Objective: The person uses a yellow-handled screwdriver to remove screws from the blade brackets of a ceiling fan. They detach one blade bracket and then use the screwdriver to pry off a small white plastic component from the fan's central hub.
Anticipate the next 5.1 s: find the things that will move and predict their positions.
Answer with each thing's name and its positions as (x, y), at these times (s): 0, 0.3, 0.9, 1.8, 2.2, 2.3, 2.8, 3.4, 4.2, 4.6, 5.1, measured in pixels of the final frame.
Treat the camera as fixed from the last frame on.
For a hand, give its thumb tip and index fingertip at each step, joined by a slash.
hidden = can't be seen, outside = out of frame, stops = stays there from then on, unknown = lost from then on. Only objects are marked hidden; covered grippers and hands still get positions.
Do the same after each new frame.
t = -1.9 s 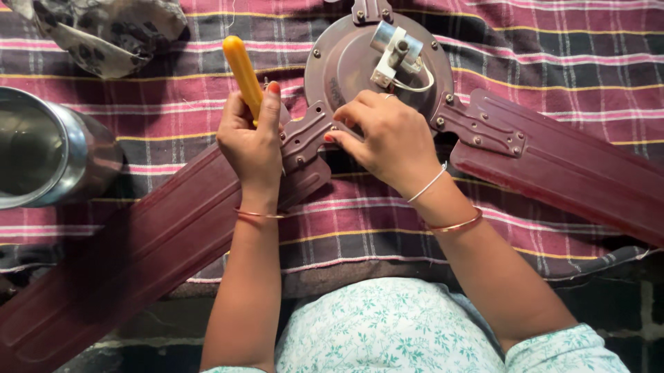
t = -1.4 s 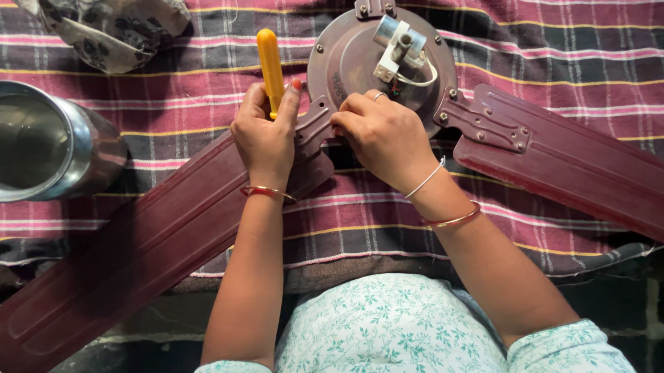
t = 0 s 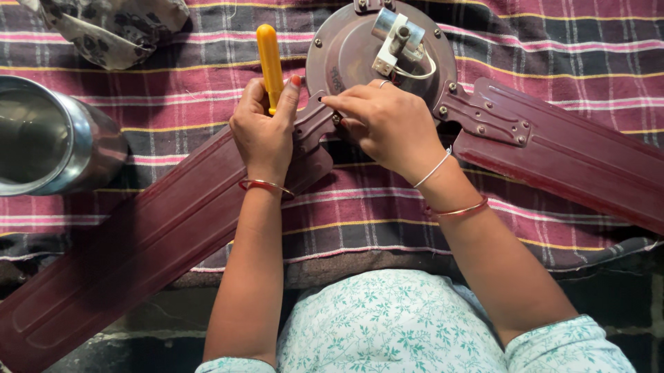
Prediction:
yellow-handled screwdriver: (271, 70) (272, 71) (273, 71) (191, 94) (207, 98) (240, 99) (494, 68) (503, 69) (498, 73) stops
left hand: (296, 78)/(286, 97) (298, 79)/(288, 98) (296, 80)/(288, 96) (201, 87)/(217, 86) (206, 96)/(241, 104) (240, 90)/(261, 88) (505, 89)/(468, 83) (506, 94)/(469, 89) (504, 94)/(470, 85) (502, 95)/(470, 88) (494, 98)/(473, 85)
right hand: (345, 123)/(326, 102) (336, 124)/(335, 119) (346, 123)/(328, 122) (291, 70)/(281, 36) (440, 76)/(438, 60) (495, 77)/(497, 65) (518, 79)/(539, 34) (512, 61)/(537, 19) (516, 63)/(530, 22) (513, 65)/(527, 25) (506, 67)/(527, 35)

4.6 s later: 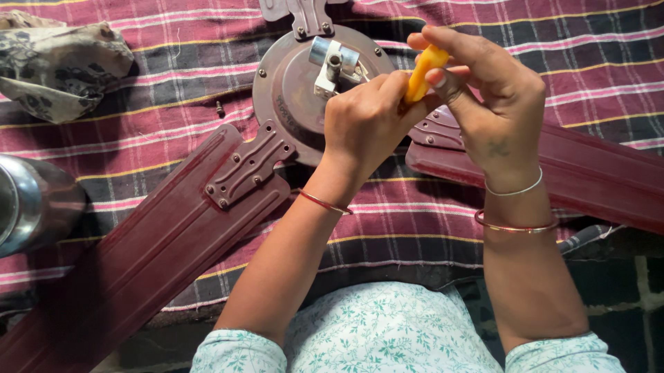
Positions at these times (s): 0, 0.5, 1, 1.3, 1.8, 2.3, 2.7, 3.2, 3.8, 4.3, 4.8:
yellow-handled screwdriver: (422, 76) (423, 76) (432, 76) (435, 77) (448, 84) (437, 87) (430, 91) (434, 89) (421, 93) (418, 94) (412, 104)
left hand: (438, 94)/(406, 92) (429, 99)/(408, 89) (426, 110)/(422, 77) (429, 107)/(430, 74) (428, 113)/(440, 68) (445, 107)/(426, 75) (416, 114)/(427, 84) (430, 117)/(426, 77) (426, 117)/(423, 83) (430, 116)/(422, 77) (431, 109)/(417, 83)
right hand: (428, 69)/(431, 30) (423, 72)/(436, 39) (429, 71)/(449, 45) (434, 73)/(451, 44) (455, 62)/(457, 36) (455, 61)/(440, 40) (446, 67)/(426, 43) (452, 54)/(424, 38) (438, 67)/(409, 48) (438, 70)/(409, 50) (432, 82)/(400, 70)

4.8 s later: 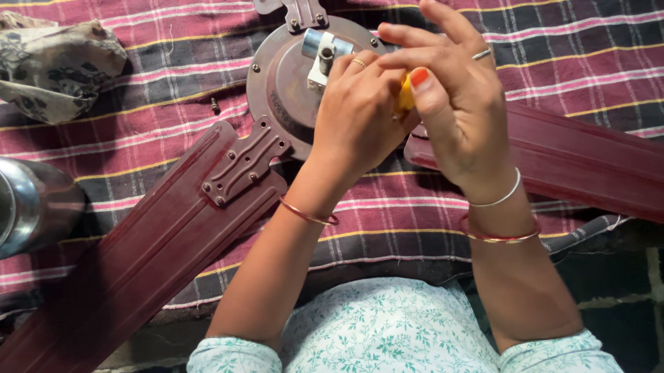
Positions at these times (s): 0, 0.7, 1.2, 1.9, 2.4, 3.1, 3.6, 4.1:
left hand: (428, 99)/(412, 73) (414, 115)/(415, 82) (423, 120)/(419, 75) (430, 122)/(414, 75) (422, 108)/(410, 73) (414, 119)/(414, 88) (421, 120)/(409, 74) (421, 108)/(395, 75)
right hand: (424, 71)/(393, 60) (428, 61)/(402, 56) (425, 57)/(404, 54) (423, 58)/(402, 55) (419, 60)/(398, 45) (417, 57)/(398, 47) (417, 58)/(397, 41) (408, 79)/(385, 47)

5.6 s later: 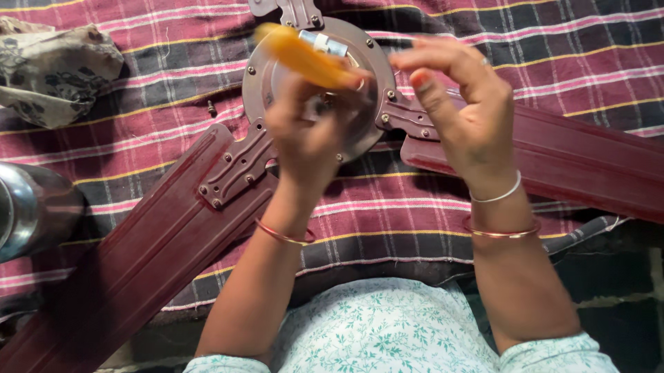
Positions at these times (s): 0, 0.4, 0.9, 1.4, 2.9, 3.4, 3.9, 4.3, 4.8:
yellow-handled screwdriver: (316, 66) (194, 91) (201, 93) (205, 93) (415, 63) (428, 40) (424, 37) (412, 39) (412, 42)
left hand: (355, 86)/(351, 76) (212, 85)/(219, 85) (222, 87)/(226, 88) (225, 87)/(231, 89) (432, 93)/(422, 70) (435, 66)/(425, 50) (427, 77)/(420, 53) (419, 72)/(410, 61) (423, 72)/(414, 54)
right hand: (416, 84)/(409, 71) (379, 124)/(394, 119) (381, 124)/(397, 117) (384, 123)/(388, 116) (457, 55)/(452, 35) (440, 40)/(451, 18) (441, 49)/(456, 11) (430, 52)/(443, 31) (423, 55)/(434, 25)

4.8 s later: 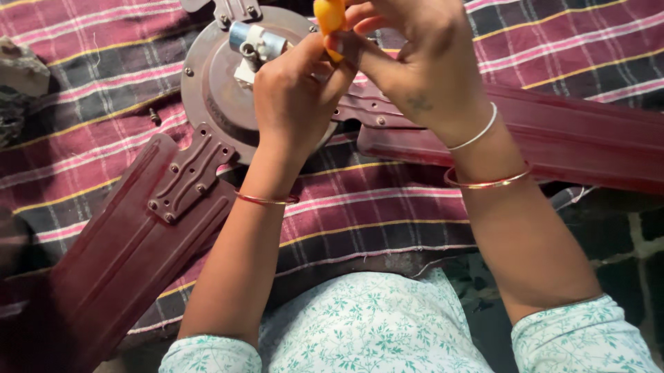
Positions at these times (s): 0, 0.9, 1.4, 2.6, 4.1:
yellow-handled screwdriver: (331, 27) (352, 31) (364, 25) (359, 33) (368, 39)
left hand: (353, 58)/(341, 39) (360, 68)/(345, 56) (364, 61)/(366, 22) (369, 60)/(351, 36) (382, 66)/(368, 29)
right hand: (338, 40)/(343, 6) (338, 38)/outside (363, 3)/outside outside outside

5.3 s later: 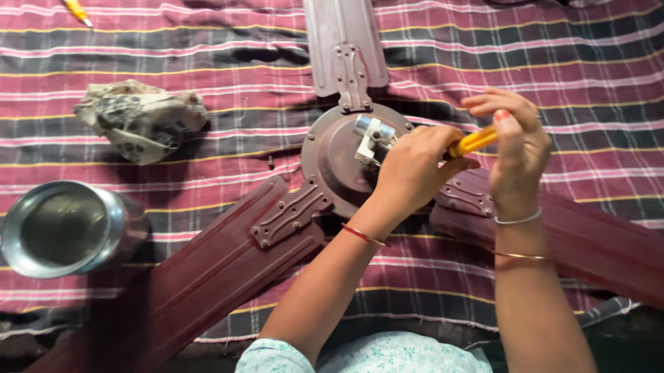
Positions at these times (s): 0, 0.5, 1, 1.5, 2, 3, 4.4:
yellow-handled screwdriver: (472, 142) (475, 143) (463, 145) (460, 145) (470, 141) (466, 139) (461, 133)
left hand: (475, 165)/(459, 141) (464, 166)/(463, 146) (462, 165)/(457, 150) (463, 162)/(444, 146) (456, 159)/(457, 140) (459, 160)/(461, 138) (460, 156)/(457, 136)
right hand: (505, 116)/(478, 112) (499, 121)/(472, 118) (478, 122)/(453, 124) (468, 119)/(448, 114) (474, 116)/(455, 103) (471, 108)/(456, 104) (461, 107)/(446, 95)

